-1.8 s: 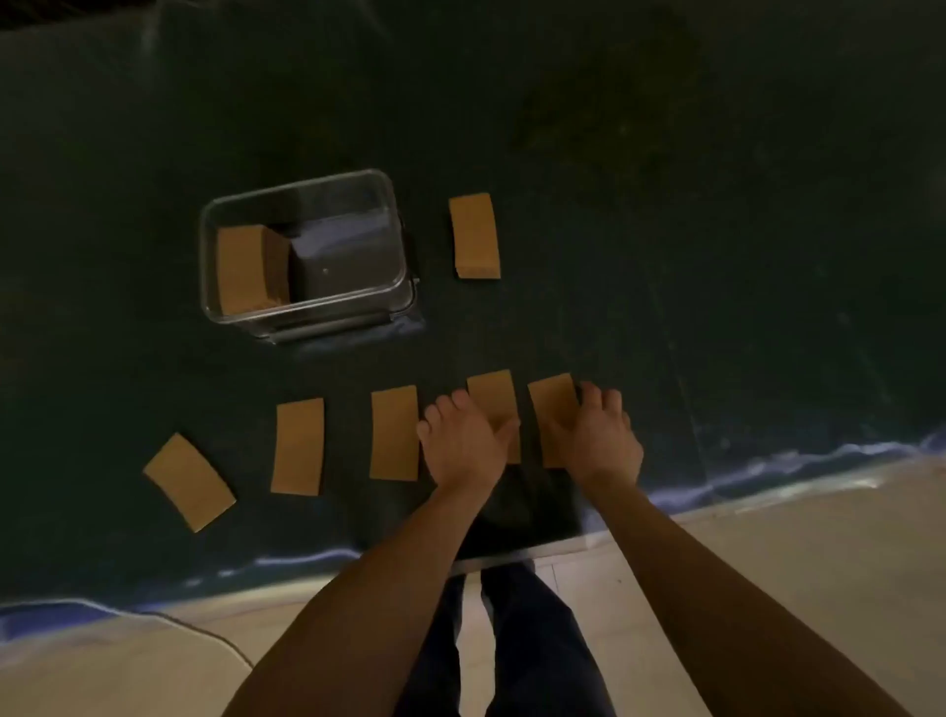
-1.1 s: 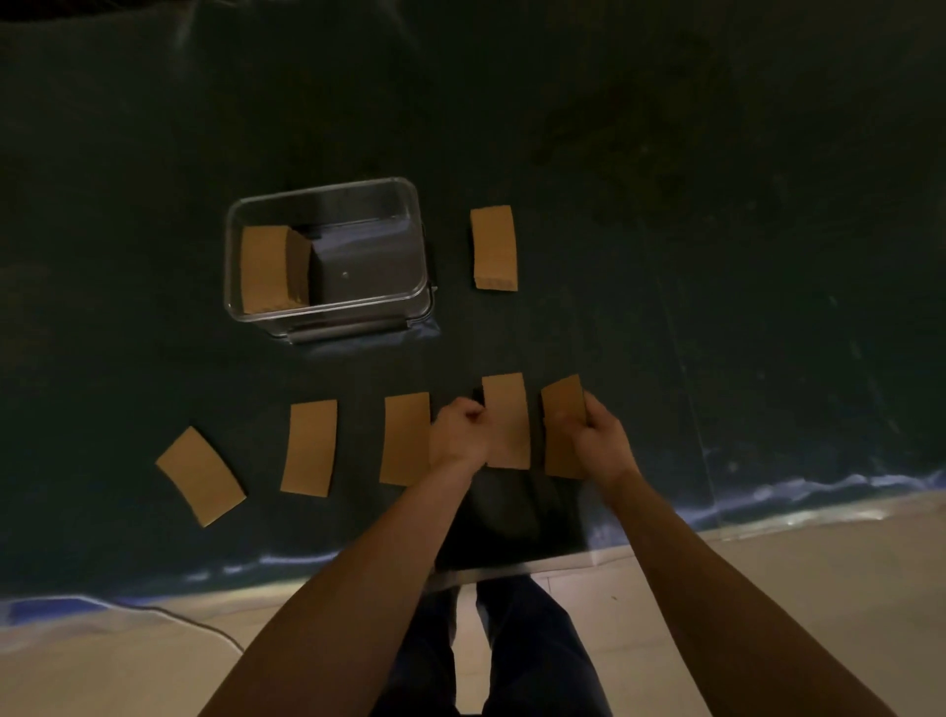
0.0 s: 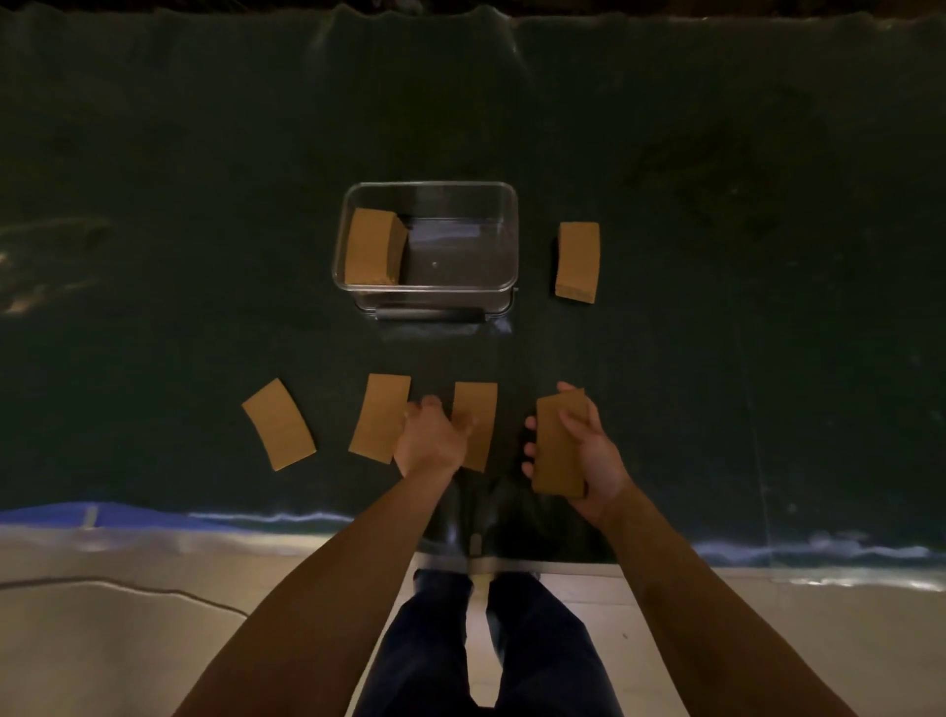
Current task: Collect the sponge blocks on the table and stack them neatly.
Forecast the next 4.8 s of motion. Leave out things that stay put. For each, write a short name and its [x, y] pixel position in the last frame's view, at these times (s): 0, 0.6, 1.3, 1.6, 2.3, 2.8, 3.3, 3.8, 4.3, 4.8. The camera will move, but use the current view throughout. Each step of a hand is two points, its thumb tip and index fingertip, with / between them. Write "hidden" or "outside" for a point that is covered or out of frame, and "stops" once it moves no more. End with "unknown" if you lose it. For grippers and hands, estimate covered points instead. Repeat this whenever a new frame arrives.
tan sponge block: [560, 444] [530, 420] [512, 415] [506, 417] [516, 403] [531, 450] [449, 430] [327, 408] [367, 405] [364, 402]
tan sponge block: [473, 424] [409, 409] [392, 411] [479, 403] hidden hidden hidden hidden hidden hidden
tan sponge block: [279, 424] [279, 424] [279, 424] [279, 424] [279, 424] [279, 424] [279, 424] [279, 424] [288, 423] [316, 410]
left hand: [472, 413]/[440, 408] [398, 394]/[397, 398] [395, 398]/[385, 394] [479, 403]/[468, 395] [523, 363]/[508, 334] [550, 396]/[544, 371] [454, 376]/[458, 363] [327, 350]/[341, 339] [289, 429]/[252, 393] [274, 375]/[278, 371]
right hand: [561, 410]/[554, 386] [529, 387]/[521, 364] [504, 381]/[504, 358] [481, 378]/[483, 362] [492, 414]/[509, 355] [499, 434]/[514, 368] [414, 419]/[417, 368] [286, 399]/[306, 360] [360, 385]/[351, 358] [337, 361]/[346, 356]

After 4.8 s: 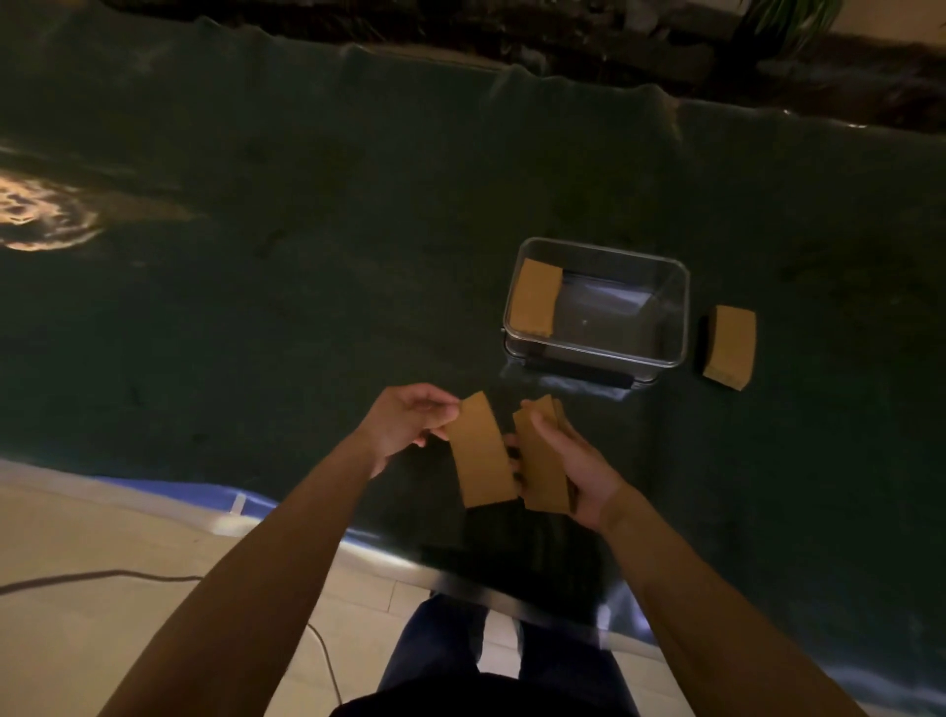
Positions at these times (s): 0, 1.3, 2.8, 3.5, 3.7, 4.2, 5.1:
tan sponge block: [542, 457] [563, 427] [783, 344] [738, 334] [728, 335] [737, 337] [570, 459]
left hand: [454, 412]/[458, 408] [597, 393]/[595, 364] [823, 318]/[777, 297] [726, 316]/[733, 318] [726, 320]/[713, 328] [729, 321]/[729, 335] [567, 438]/[568, 438]
right hand: [530, 414]/[523, 406] [536, 448]/[567, 385] [782, 356]/[787, 341] [758, 331]/[751, 342] [741, 331]/[740, 342] [730, 327]/[739, 340] [566, 475]/[564, 433]

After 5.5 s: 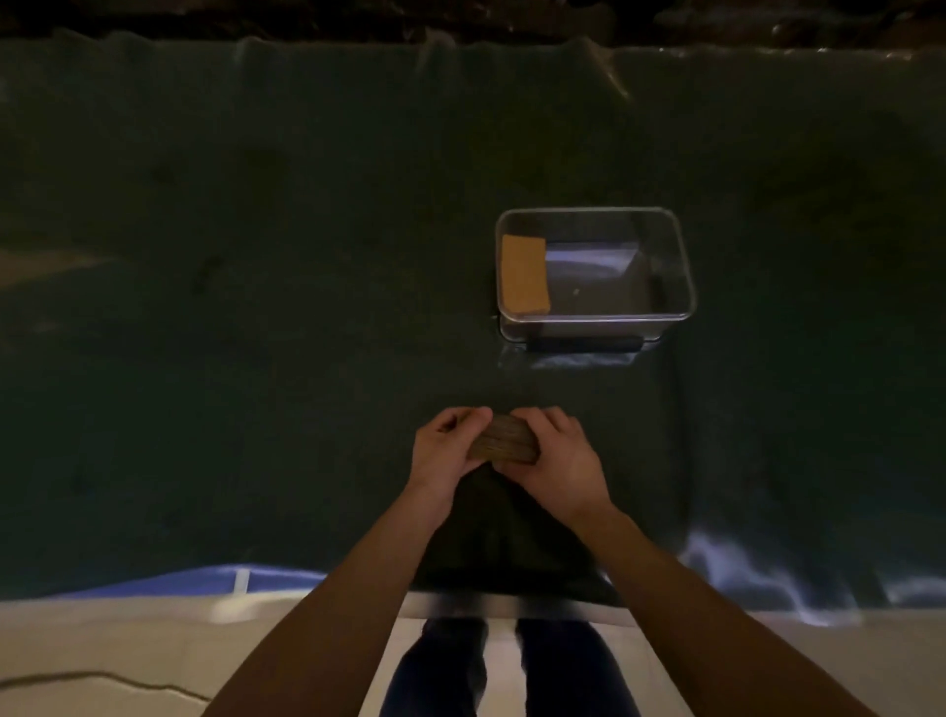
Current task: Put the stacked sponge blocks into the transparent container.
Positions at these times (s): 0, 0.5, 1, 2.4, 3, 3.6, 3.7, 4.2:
tan sponge block: [503, 439] [477, 431] [480, 434] [514, 437] [506, 440] stops
left hand: [487, 413]/[488, 417] [429, 392]/[442, 374] [445, 392]/[449, 376] [474, 407]/[484, 404] [478, 405]/[474, 394] [481, 409]/[481, 402] [482, 409]/[485, 405] [486, 462]/[478, 413]
right hand: [499, 464]/[509, 417] [490, 456]/[497, 412] [489, 458]/[499, 415] [543, 419]/[547, 393] [536, 411]/[536, 419] [509, 469]/[533, 419] [516, 467]/[537, 422] [517, 461]/[541, 421]

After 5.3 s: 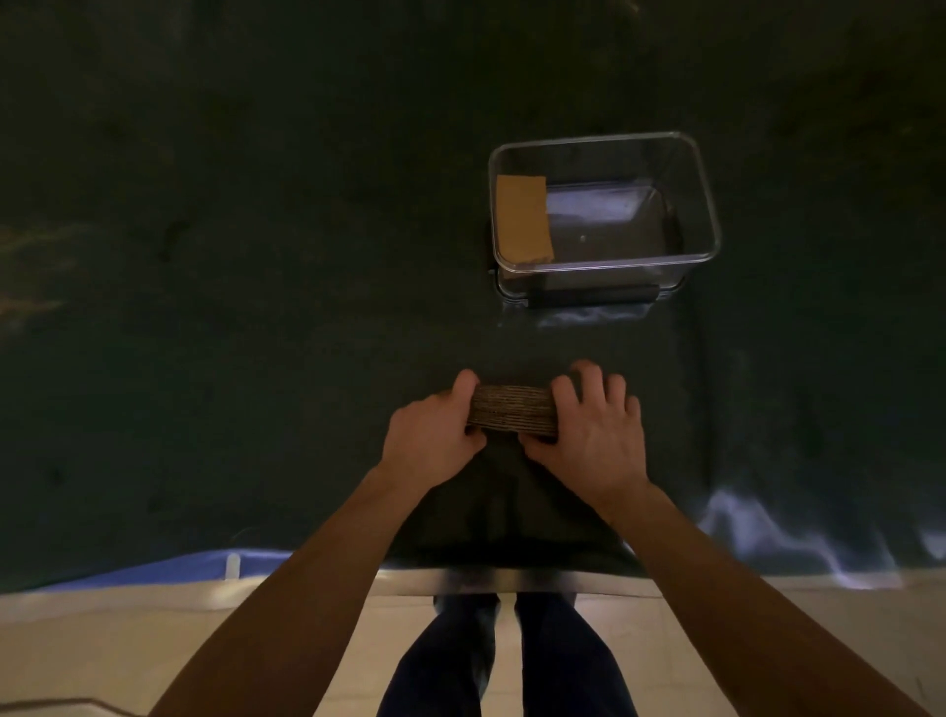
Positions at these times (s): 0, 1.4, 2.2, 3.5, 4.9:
tan sponge block: [513, 409] [472, 397] [482, 407] [440, 387] [442, 407]
left hand: [484, 422]/[475, 383] [500, 410]/[474, 374] [501, 432]/[470, 347] [385, 364]/[406, 350] [430, 446]/[397, 355]
right hand: [527, 435]/[560, 388] [454, 420]/[469, 377] [453, 420]/[467, 382] [439, 419]/[451, 367] [461, 437]/[472, 394]

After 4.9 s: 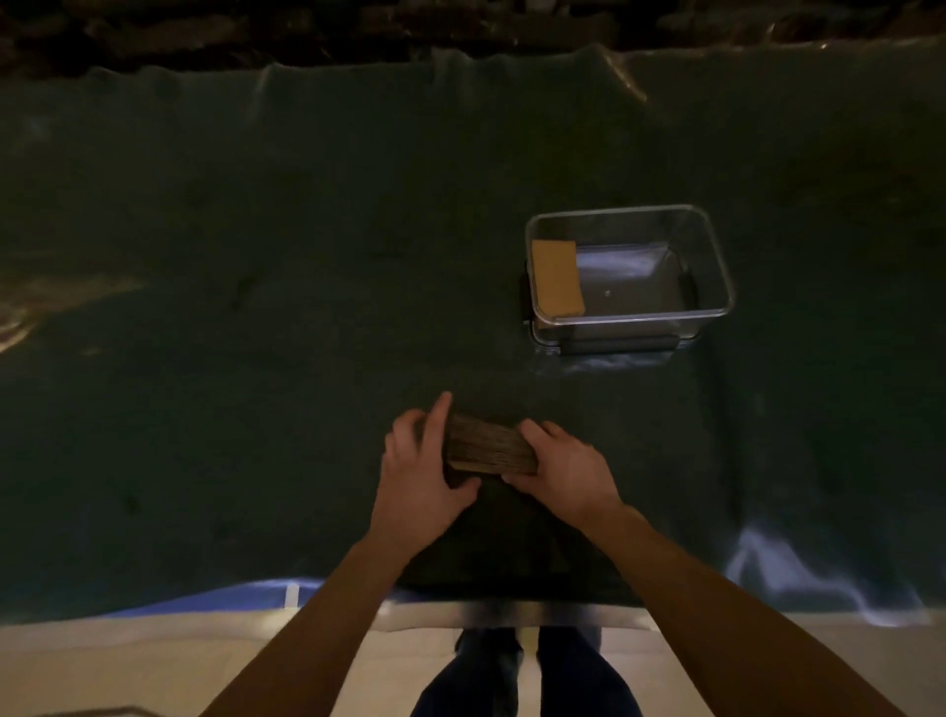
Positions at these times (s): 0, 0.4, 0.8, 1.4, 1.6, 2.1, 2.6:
tan sponge block: [489, 445] [541, 380] [676, 257] [793, 215] [762, 216] [672, 273] [674, 281]
left hand: [479, 481]/[450, 398] [533, 392]/[520, 356] [678, 261]/[670, 262] [802, 196]/[764, 203] [767, 197]/[727, 205] [675, 253]/[641, 261] [671, 270]/[657, 272]
right hand: [507, 473]/[515, 433] [543, 423]/[556, 381] [683, 274]/[672, 271] [820, 170]/[773, 199] [787, 171]/[751, 193] [725, 243]/[706, 241] [714, 254]/[696, 245]

